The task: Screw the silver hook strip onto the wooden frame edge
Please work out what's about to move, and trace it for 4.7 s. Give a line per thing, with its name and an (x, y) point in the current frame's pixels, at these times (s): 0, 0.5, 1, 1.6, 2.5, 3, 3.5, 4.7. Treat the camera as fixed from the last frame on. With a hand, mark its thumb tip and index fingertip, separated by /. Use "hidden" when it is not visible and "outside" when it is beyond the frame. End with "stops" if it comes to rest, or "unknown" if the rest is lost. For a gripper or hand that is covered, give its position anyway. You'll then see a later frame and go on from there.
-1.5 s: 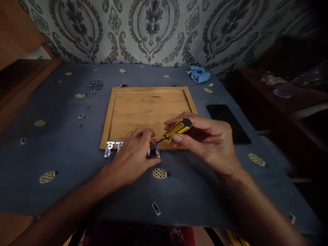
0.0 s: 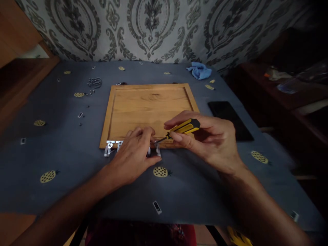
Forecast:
yellow and black screwdriver: (180, 129) (179, 127) (179, 126) (188, 129) (180, 126) (180, 128) (194, 122) (179, 129)
right hand: (167, 135)/(168, 131) (166, 132)/(171, 132) (162, 135)/(176, 131) (172, 132)/(186, 136) (166, 132)/(174, 131) (162, 133)/(170, 133) (177, 121)/(184, 125) (165, 136)/(168, 131)

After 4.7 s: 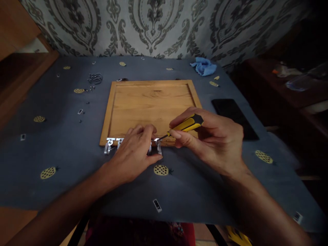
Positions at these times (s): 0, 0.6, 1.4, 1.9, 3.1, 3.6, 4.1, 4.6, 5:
yellow and black screwdriver: (182, 127) (176, 124) (180, 124) (194, 119) (181, 123) (200, 116) (185, 121) (183, 122) (216, 112)
right hand: (167, 134)/(171, 129) (168, 131)/(173, 130) (167, 130)/(178, 130) (181, 118)/(196, 124) (171, 129)/(173, 128) (188, 115)/(193, 118) (173, 125)/(179, 127) (171, 125)/(176, 125) (208, 107)/(205, 112)

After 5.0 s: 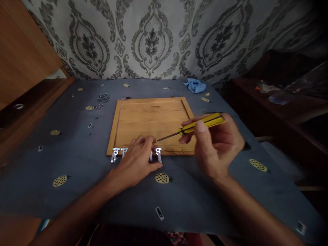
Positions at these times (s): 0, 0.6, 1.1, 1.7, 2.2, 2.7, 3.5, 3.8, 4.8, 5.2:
yellow and black screwdriver: (195, 127) (173, 123) (145, 134) (144, 134) (157, 129) (184, 136) (167, 135) (167, 132) (173, 134) (173, 135)
right hand: (190, 123)/(190, 126) (170, 119)/(173, 122) (158, 131)/(157, 127) (163, 146)/(157, 144) (162, 129)/(163, 127) (196, 126)/(192, 127) (166, 138)/(162, 132) (163, 134)/(162, 133) (166, 140)/(165, 138) (167, 141)/(165, 125)

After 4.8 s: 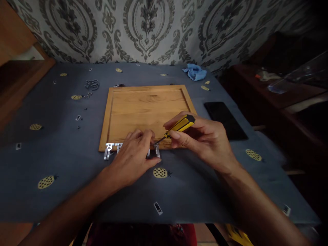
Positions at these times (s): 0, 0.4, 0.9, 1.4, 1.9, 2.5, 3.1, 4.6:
yellow and black screwdriver: (177, 128) (177, 129) (171, 128) (173, 127) (184, 123) (177, 128) (175, 131) (194, 124)
right hand: (168, 134)/(166, 131) (169, 135)/(167, 117) (170, 135)/(155, 118) (171, 137)/(154, 116) (178, 127)/(172, 110) (167, 135)/(167, 126) (165, 138)/(167, 134) (182, 121)/(185, 129)

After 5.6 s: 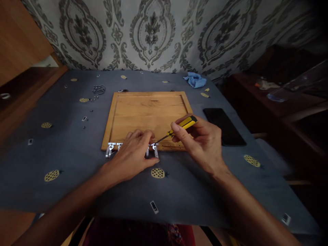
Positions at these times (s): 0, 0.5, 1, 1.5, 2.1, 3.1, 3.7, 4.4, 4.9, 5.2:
yellow and black screwdriver: (178, 128) (182, 126) (158, 123) (150, 124) (150, 125) (136, 125) stops
left hand: (156, 158)/(154, 143) (145, 149)/(142, 132) (77, 129)/(73, 128) (79, 119)/(82, 118) (96, 110)/(94, 106) (92, 121)/(94, 123) (96, 125)/(97, 128) (101, 127)/(101, 130) stops
right hand: (170, 125)/(174, 132) (175, 121)/(178, 128) (159, 119)/(161, 118) (150, 125)/(151, 122) (153, 125)/(150, 124) (151, 124)/(150, 122) (148, 125)/(144, 125) (144, 128)/(140, 123) (147, 127)/(141, 126) (146, 128)/(142, 124)

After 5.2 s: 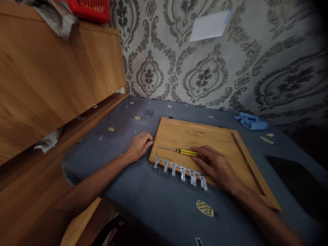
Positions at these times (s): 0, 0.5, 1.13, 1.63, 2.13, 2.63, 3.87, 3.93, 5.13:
right hand: (194, 155)/(189, 151) (193, 155)/(189, 153) (194, 155)/(190, 152) (200, 152)/(196, 151) (201, 153)/(197, 153) (201, 152)/(196, 153) (199, 153)/(196, 154) (199, 153)/(196, 153) (222, 181)/(212, 178)

